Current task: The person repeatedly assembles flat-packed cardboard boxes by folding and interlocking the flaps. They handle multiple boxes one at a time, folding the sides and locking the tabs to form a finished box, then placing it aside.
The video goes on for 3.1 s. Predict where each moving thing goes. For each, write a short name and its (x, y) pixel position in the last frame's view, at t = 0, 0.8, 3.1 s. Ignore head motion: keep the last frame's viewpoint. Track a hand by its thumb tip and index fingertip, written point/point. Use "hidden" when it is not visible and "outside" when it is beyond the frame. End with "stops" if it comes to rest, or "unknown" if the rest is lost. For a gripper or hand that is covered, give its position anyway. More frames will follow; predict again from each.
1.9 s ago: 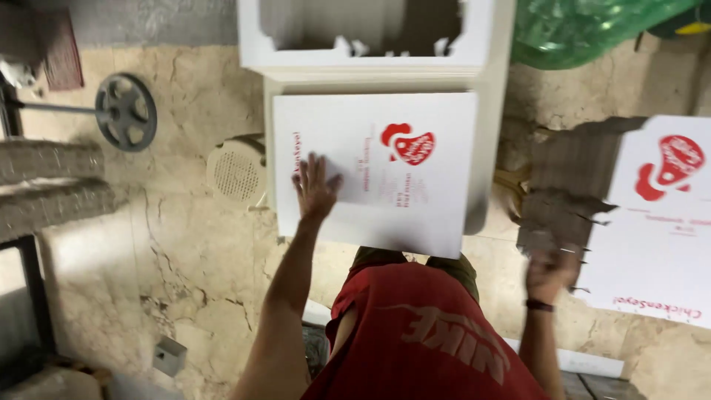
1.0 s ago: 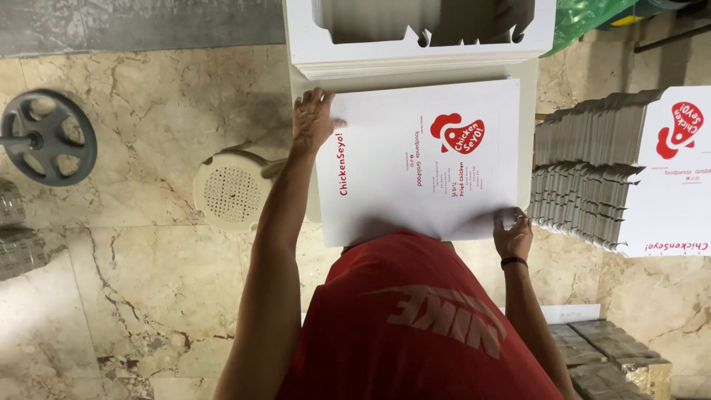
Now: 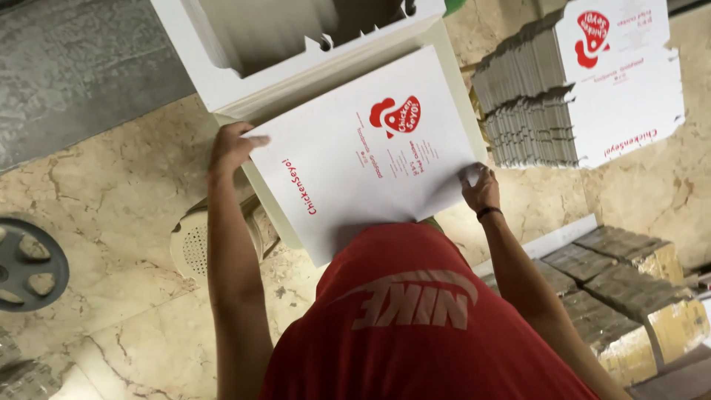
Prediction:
white printed ChickenSeyo die-cut cardboard blanks: (361, 153) (368, 154) (372, 171)
left hand: (271, 141)/(257, 136) (313, 231)/(287, 212) (441, 154)/(438, 122)
right hand: (462, 176)/(476, 165) (472, 182)/(480, 167) (432, 95)/(445, 101)

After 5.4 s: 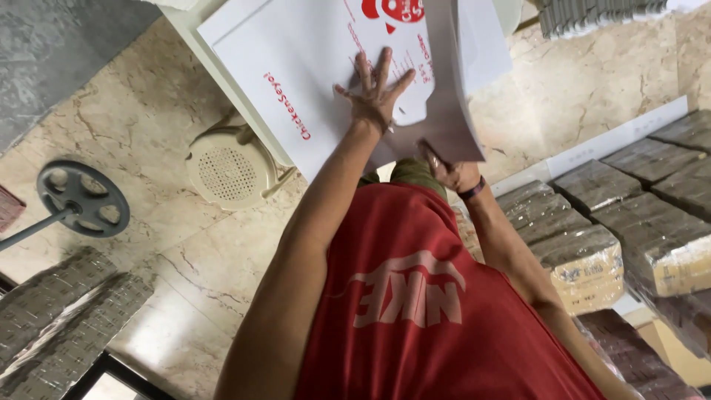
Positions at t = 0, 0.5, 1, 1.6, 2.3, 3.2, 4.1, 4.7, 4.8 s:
white printed ChickenSeyo die-cut cardboard blanks: (342, 67) (364, 63) (368, 59) (357, 58) (363, 66) (362, 72) (381, 58) (379, 51) (380, 48)
left hand: (382, 118)/(412, 68) (370, 125)/(398, 83) (366, 106)/(397, 71) (335, 139)/(368, 108) (321, 130)/(371, 107) (322, 144)/(351, 102) (329, 137)/(352, 95) (334, 120)/(339, 66) (328, 91)/(303, 39)
right hand: (431, 145)/(419, 137) (408, 125)/(407, 131) (426, 140)/(400, 127) (400, 128)/(394, 127) (377, 139)/(377, 146) (361, 162)/(353, 157) (364, 153)/(373, 148) (351, 163)/(360, 156) (357, 173)/(363, 166)

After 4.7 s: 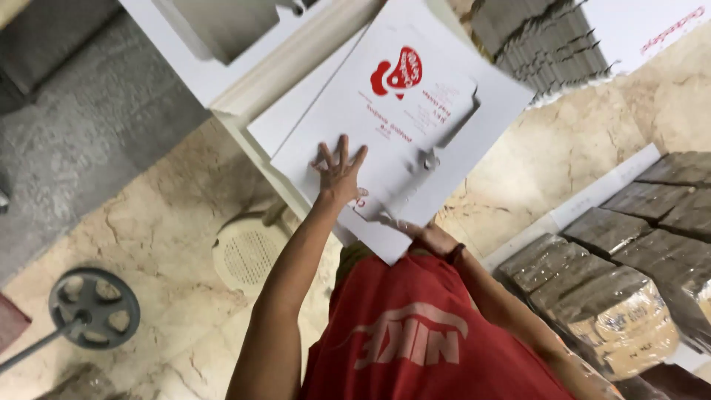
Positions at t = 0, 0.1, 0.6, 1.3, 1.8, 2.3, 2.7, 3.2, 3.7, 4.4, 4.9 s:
white printed ChickenSeyo die-cut cardboard blanks: (398, 128) (398, 126) (395, 126) (393, 128) (398, 130) (429, 151) (409, 156) (412, 164) (406, 143) (368, 138) (370, 137)
left hand: (363, 187)/(364, 144) (356, 165)/(334, 127) (348, 156)/(313, 115) (355, 154)/(313, 112) (343, 140)/(314, 111) (369, 210)/(360, 202) (429, 232)/(423, 234) (441, 236)/(436, 233) (334, 216)/(301, 212) (463, 158)/(448, 113) (459, 152)/(445, 111)
right hand: (388, 215)/(391, 213) (393, 226)/(394, 223) (393, 217)/(404, 222) (394, 216)/(390, 219) (417, 207)/(409, 210) (514, 206)/(490, 205) (498, 121)/(507, 91) (519, 195)/(521, 190) (489, 126)/(496, 121) (451, 114)/(463, 116) (449, 114)/(459, 120)

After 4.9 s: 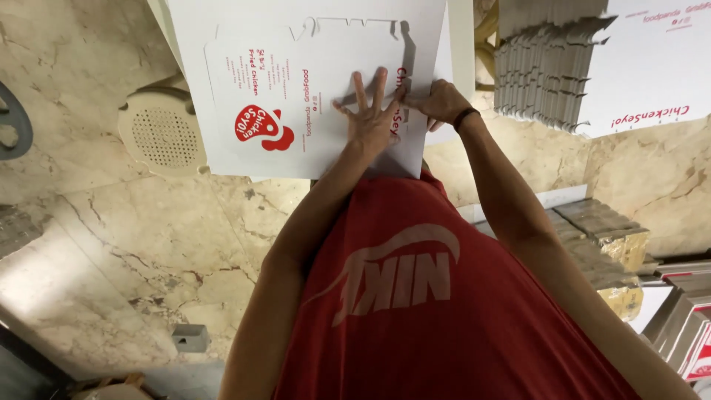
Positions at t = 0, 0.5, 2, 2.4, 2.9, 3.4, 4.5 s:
white printed ChickenSeyo die-cut cardboard blanks: (311, 80) (313, 81) (305, 87) (301, 80) (297, 79) (288, 76) (292, 81)
left hand: (396, 140)/(403, 89) (382, 131)/(407, 86) (392, 128)/(400, 78) (381, 141)/(400, 82) (367, 128)/(398, 85) (359, 130)/(395, 82) (338, 131)/(378, 94)
right hand: (402, 98)/(412, 107) (404, 114)/(413, 124) (423, 137)/(413, 149) (395, 138)/(392, 148) (393, 137)/(388, 153) (379, 151)/(377, 159) (362, 151)/(359, 165)

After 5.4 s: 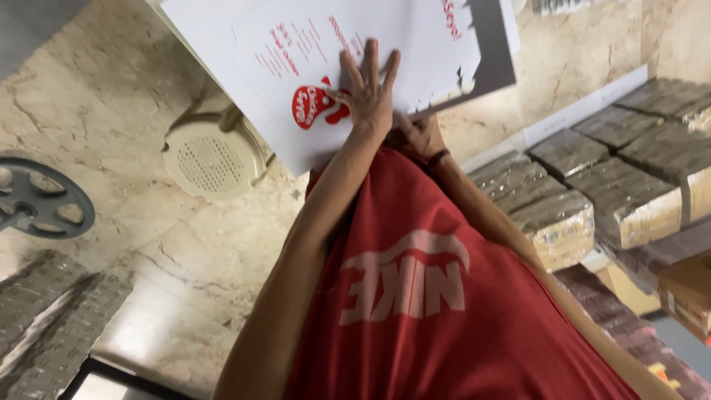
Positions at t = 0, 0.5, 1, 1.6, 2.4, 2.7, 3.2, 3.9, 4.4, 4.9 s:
white printed ChickenSeyo die-cut cardboard blanks: (350, 50) (353, 58) (348, 45) (349, 45) (360, 23) (356, 22) (364, 41) stops
white cardboard offcut frame: hidden hidden hidden hidden hidden hidden (369, 12) outside outside outside
left hand: (369, 109)/(398, 53) (369, 106)/(399, 52) (361, 102)/(397, 51) (343, 107)/(376, 68) (347, 98)/(324, 60) (303, 119)/(257, 118) (294, 126)/(256, 131) (92, 16)/outside outside outside
right hand: (395, 114)/(400, 136) (395, 113)/(388, 144) (383, 138)/(385, 122) (397, 110)/(384, 125) (399, 122)/(401, 139) (468, 1)/outside outside outside outside outside

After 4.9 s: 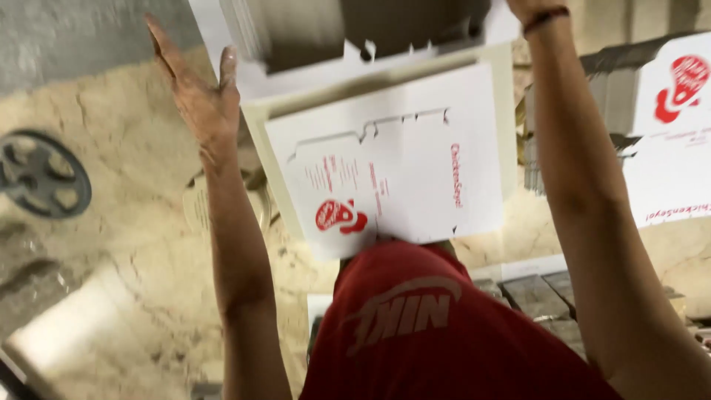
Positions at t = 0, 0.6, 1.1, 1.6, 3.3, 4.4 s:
white printed ChickenSeyo die-cut cardboard blanks: (380, 178) (388, 182) (388, 187) (505, 204) (444, 192) (569, 299)
left hand: (236, 54)/(159, 29) (348, 182)/(337, 141) (341, 177)/(343, 162) (341, 170)/(332, 133) (323, 146)/(320, 141) (400, 264)/(426, 237)
right hand: (496, 11)/(499, 8) (444, 226)/(474, 195) (441, 220)/(474, 199) (545, 246)/(549, 268) (541, 206)/(544, 207) (568, 363)/(574, 363)

